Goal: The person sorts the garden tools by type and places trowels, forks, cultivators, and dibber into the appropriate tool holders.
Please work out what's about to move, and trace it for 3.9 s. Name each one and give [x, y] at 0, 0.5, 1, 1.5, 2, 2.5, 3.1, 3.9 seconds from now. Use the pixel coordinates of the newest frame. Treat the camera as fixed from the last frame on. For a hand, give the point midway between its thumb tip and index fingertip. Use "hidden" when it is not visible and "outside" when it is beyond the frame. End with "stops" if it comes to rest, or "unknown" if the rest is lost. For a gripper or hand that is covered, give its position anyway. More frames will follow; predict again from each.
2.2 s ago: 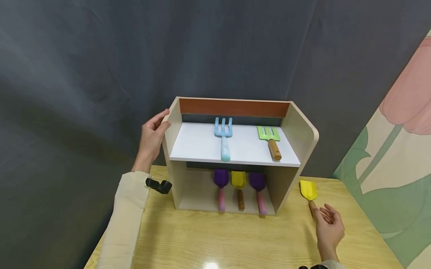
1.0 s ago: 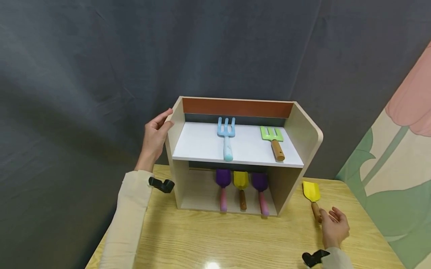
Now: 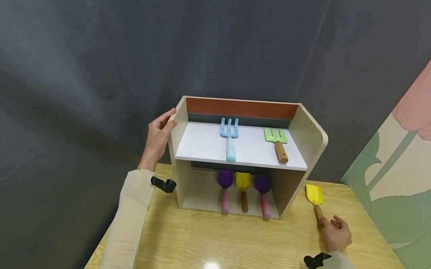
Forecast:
right hand: [335, 217] [331, 218] [329, 218] [326, 219] [325, 219] [328, 219] [331, 219] [333, 220]

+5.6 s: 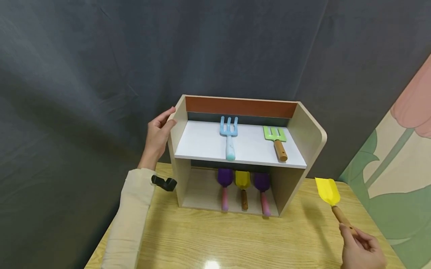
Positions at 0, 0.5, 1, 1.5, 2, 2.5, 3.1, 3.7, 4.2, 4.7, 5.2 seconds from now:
yellow toy trowel with wooden handle: [333, 204] [337, 209] [335, 214] [324, 215] [310, 213] [292, 206] [272, 201] [257, 192] [246, 190] [235, 189] [225, 189]
right hand: [352, 225] [363, 234] [369, 240] [359, 242] [343, 241] [321, 232] [295, 224] [275, 216] [262, 211] [248, 210] [235, 209]

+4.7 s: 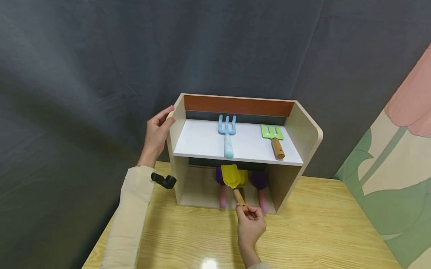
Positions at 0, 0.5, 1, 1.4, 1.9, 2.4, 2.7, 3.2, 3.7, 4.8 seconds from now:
yellow toy trowel with wooden handle: [234, 187] [223, 187] [214, 186] [208, 187] [207, 189] [207, 190] [206, 189] [204, 186] [203, 184] [202, 183]
right hand: [246, 207] [233, 206] [222, 202] [216, 202] [213, 204] [214, 204] [212, 202] [209, 199] [205, 196] [205, 198]

